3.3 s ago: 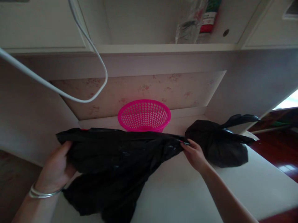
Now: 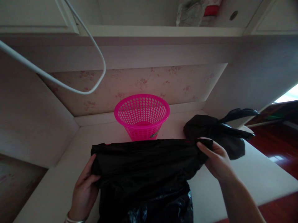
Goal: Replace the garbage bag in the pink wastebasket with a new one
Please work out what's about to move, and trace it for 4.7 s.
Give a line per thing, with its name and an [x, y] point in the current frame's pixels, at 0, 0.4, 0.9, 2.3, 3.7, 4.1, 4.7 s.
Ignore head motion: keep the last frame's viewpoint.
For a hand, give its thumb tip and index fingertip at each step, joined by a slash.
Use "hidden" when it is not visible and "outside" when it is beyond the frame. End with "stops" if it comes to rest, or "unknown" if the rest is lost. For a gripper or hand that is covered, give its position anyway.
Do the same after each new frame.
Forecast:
empty black garbage bag: [147, 178] [150, 176] [158, 180] [151, 173] [142, 180] [140, 176] [142, 174]
left hand: [101, 171]/[95, 156] [97, 164]/[88, 154] unknown
right hand: [198, 143]/[199, 139] [207, 138]/[207, 136] [196, 137]/[192, 131] [198, 132]/[197, 135] [198, 144]/[198, 144] [205, 145]/[199, 127] [194, 131]/[191, 131]

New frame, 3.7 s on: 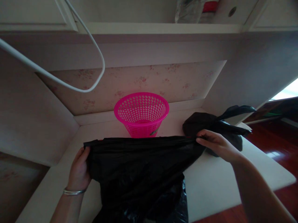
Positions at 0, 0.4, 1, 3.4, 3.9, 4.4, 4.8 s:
empty black garbage bag: [142, 175] [141, 171] [142, 170] hidden hidden [140, 121] [132, 123]
left hand: [93, 145]/[95, 142] [90, 145]/[99, 140] [96, 145]/[98, 144] [131, 144]/[135, 136] [113, 129]/[120, 122] [121, 113]/[124, 115] [122, 119]/[118, 112]
right hand: [196, 140]/[197, 140] [203, 140]/[197, 124] [192, 127]/[189, 128] unknown

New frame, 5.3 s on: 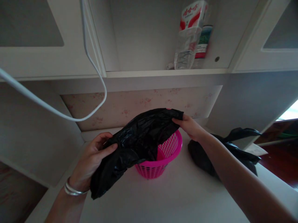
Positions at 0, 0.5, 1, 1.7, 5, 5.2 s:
empty black garbage bag: [137, 141] [135, 155] [143, 163] [152, 151] [149, 171] [152, 181]
left hand: [118, 144]/[112, 137] [124, 143]/[120, 137] [128, 147]/[124, 144] [125, 155]/[123, 148] unknown
right hand: [171, 119]/[167, 116] [159, 131]/[155, 118] [146, 142]/[140, 140] [182, 160]/[183, 160] [174, 150]/[170, 153] [184, 136]/[175, 138]

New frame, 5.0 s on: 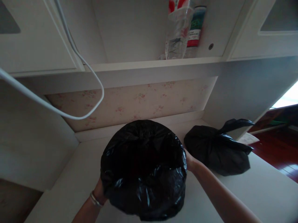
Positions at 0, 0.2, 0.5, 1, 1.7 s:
empty black garbage bag: [143, 168] [146, 179] [145, 185] [150, 183] [148, 184]
right hand: [168, 146]/[164, 149] [178, 131]/[170, 134] [156, 145]/[151, 121] [161, 139]/[148, 132] [145, 157]/[138, 154]

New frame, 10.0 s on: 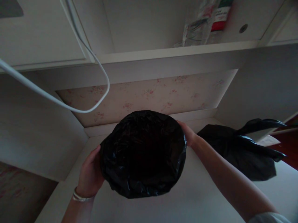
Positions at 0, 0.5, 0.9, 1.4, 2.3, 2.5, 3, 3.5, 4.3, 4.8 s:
empty black garbage bag: [143, 154] [143, 150] [144, 150] [147, 145] [143, 139] [142, 141] [143, 147] [136, 161] hidden hidden
left hand: [104, 145]/[110, 140] [114, 133]/[114, 129] [117, 125]/[119, 121] [110, 124]/[109, 118] [97, 160]/[90, 166] [98, 161]/[91, 165] [92, 168]/[84, 172] [120, 166]/[120, 155] [136, 175]/[138, 171] [128, 181]/[130, 180]
right hand: [169, 122]/[163, 123] [163, 116]/[158, 115] [159, 116]/[157, 117] [166, 108]/[163, 106] [184, 117]/[186, 113] [184, 121]/[186, 116] [196, 124]/[194, 120] [156, 156]/[133, 120] unknown

